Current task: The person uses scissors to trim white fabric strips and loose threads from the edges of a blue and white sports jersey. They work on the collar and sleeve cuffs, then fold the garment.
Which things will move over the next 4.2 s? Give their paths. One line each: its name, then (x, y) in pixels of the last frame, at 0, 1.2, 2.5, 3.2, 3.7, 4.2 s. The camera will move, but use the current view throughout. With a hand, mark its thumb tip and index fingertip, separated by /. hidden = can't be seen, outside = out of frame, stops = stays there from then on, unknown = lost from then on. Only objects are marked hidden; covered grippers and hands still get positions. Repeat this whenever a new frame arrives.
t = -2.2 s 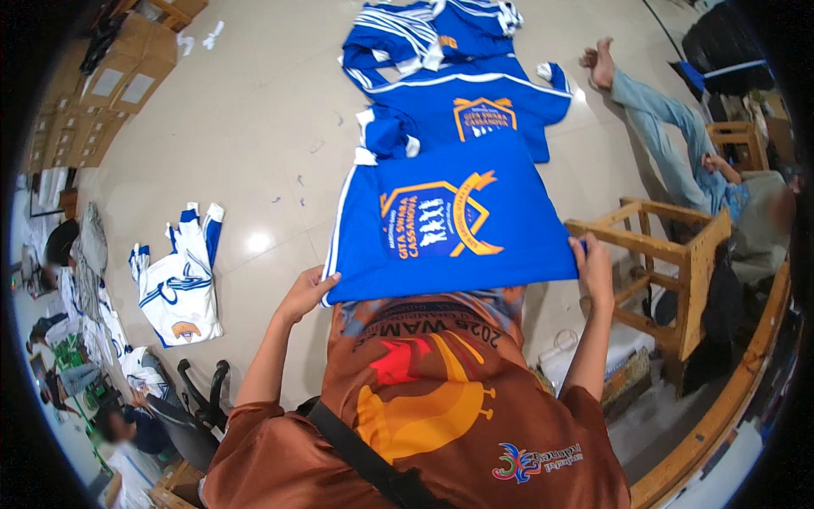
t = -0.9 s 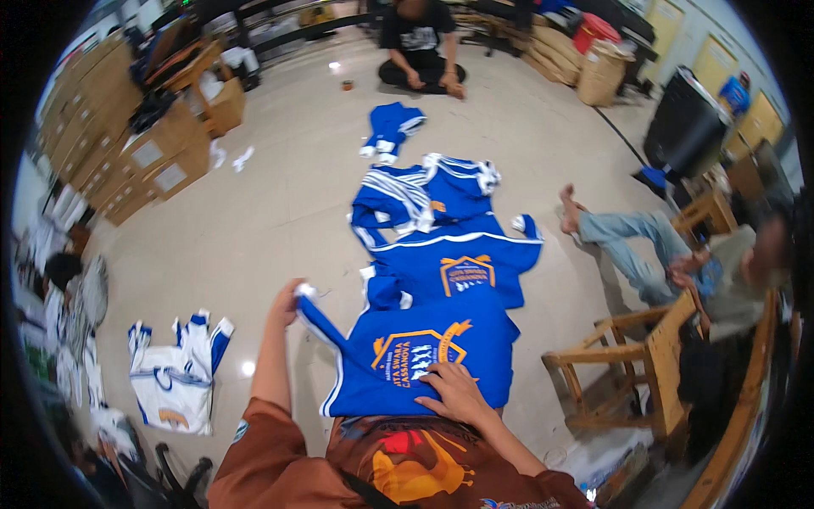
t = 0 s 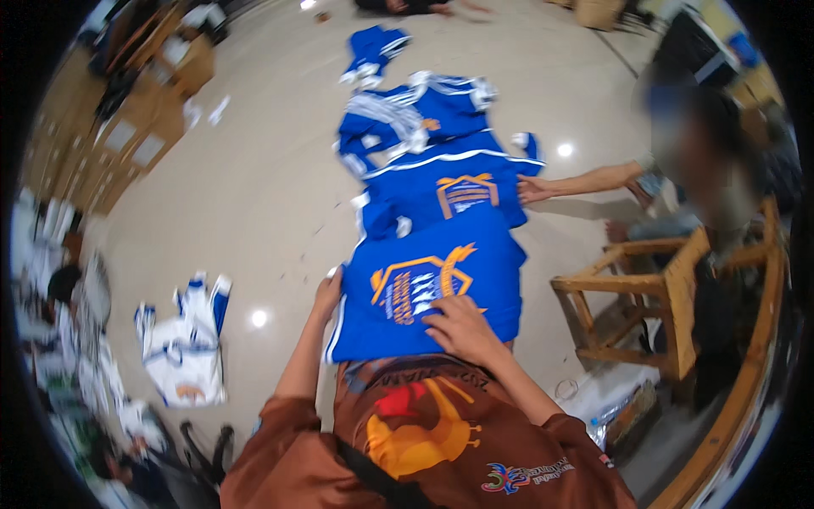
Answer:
left hand: (344, 269)/(348, 283) (340, 340)/(335, 339) (312, 322)/(319, 319) (350, 279)/(344, 288) (352, 239)/(349, 243) (430, 327)/(458, 303)
right hand: (438, 329)/(435, 316) (525, 329)/(526, 310) (577, 294)/(574, 297) (533, 299)/(541, 291) (511, 300)/(513, 294) (486, 306)/(501, 277)

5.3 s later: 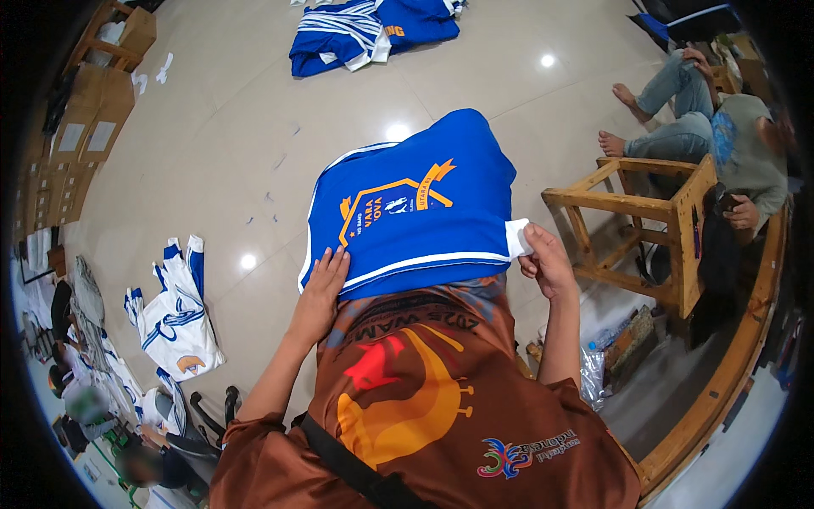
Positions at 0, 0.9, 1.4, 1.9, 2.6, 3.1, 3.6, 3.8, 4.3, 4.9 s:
blue long-sleeved jersey with white stripes and orange crest: (410, 210) (406, 203) (407, 201) (412, 220) (406, 225) (398, 238) (410, 225) (410, 225) (411, 222) (411, 215)
left hand: (346, 292)/(347, 255) (333, 170)/(319, 166) (305, 155)/(308, 151) (308, 193)/(309, 207) (279, 223)/(300, 208) (295, 197)/(312, 184) (311, 231)/(321, 236) (321, 247)/(323, 253) (340, 195)/(345, 170) (317, 167)/(318, 164)
right hand: (524, 229)/(514, 232) (485, 120)/(489, 112) (504, 115)/(512, 113) (528, 189)/(526, 183) (513, 184)/(514, 177) (360, 182)/(370, 170) (345, 241)/(353, 202) (350, 252)/(352, 212) (352, 264)/(346, 242) (354, 263)/(345, 246)

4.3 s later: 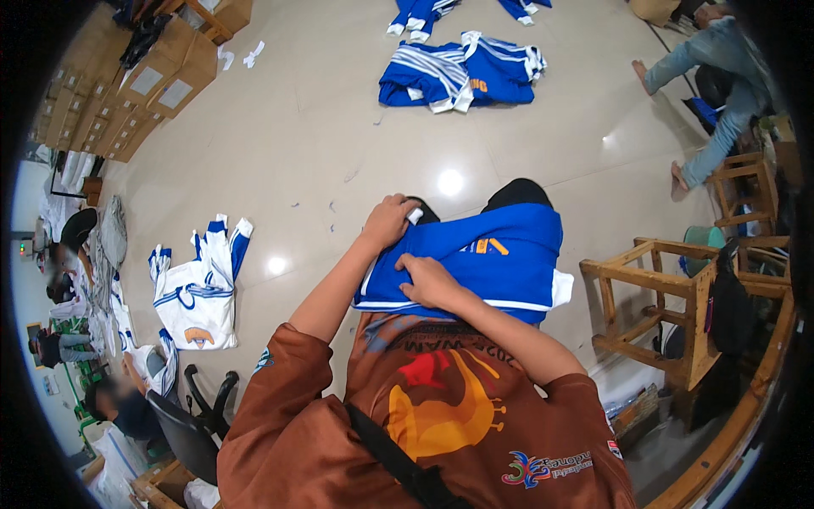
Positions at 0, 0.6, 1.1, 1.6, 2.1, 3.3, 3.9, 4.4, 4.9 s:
left hand: (405, 223)/(415, 202) (390, 192)/(390, 190) (362, 159)/(364, 176) (405, 210)/(390, 208) (403, 191)/(404, 205) (430, 252)/(418, 228) (377, 230)/(361, 228) (361, 224)/(357, 213) (356, 220)/(352, 208)
right hand: (403, 287)/(402, 266) (404, 288)/(399, 270) (404, 290)/(393, 269) (403, 285)/(403, 257) (408, 272)/(402, 265) (421, 198)/(431, 193) (404, 227)/(418, 206) (404, 237)/(409, 222) (399, 229)/(399, 226)

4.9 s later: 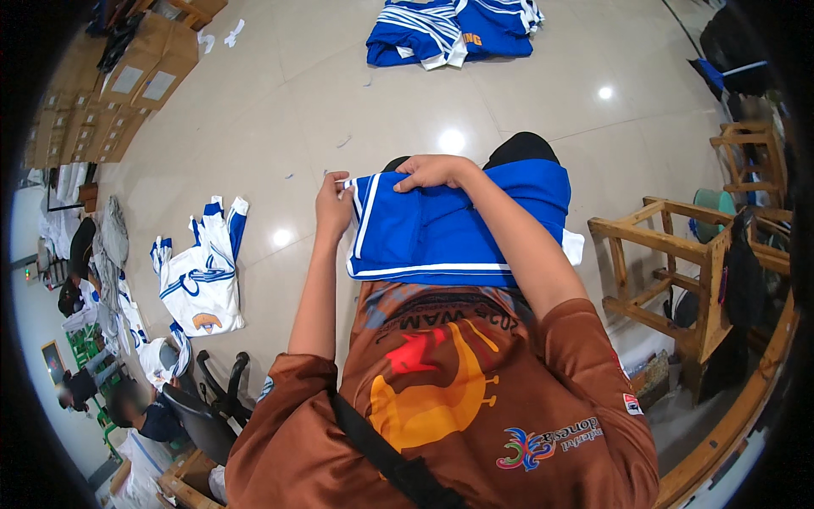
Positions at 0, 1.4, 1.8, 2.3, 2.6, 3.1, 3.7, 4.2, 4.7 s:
blue long-sleeved jersey with white stripes and orange crest: (458, 227) (481, 225) (476, 223) (473, 226) (475, 226) (481, 227) (580, 211) (518, 205) (519, 205)
left hand: (350, 185)/(346, 173) (446, 214)/(444, 209) (433, 161)/(437, 159) (390, 188)/(381, 189) (372, 173)/(380, 173) (378, 191)/(393, 191) (479, 158)/(495, 162) (458, 131)/(482, 150) (455, 139)/(459, 149)
right hand: (395, 191)/(396, 188) (574, 219)/(573, 214) (575, 210)/(558, 213) (573, 208)/(553, 209) (580, 216)/(571, 208) (582, 215)/(570, 204) (676, 206)/(673, 188) (445, 265)/(453, 217) (467, 261)/(452, 232)

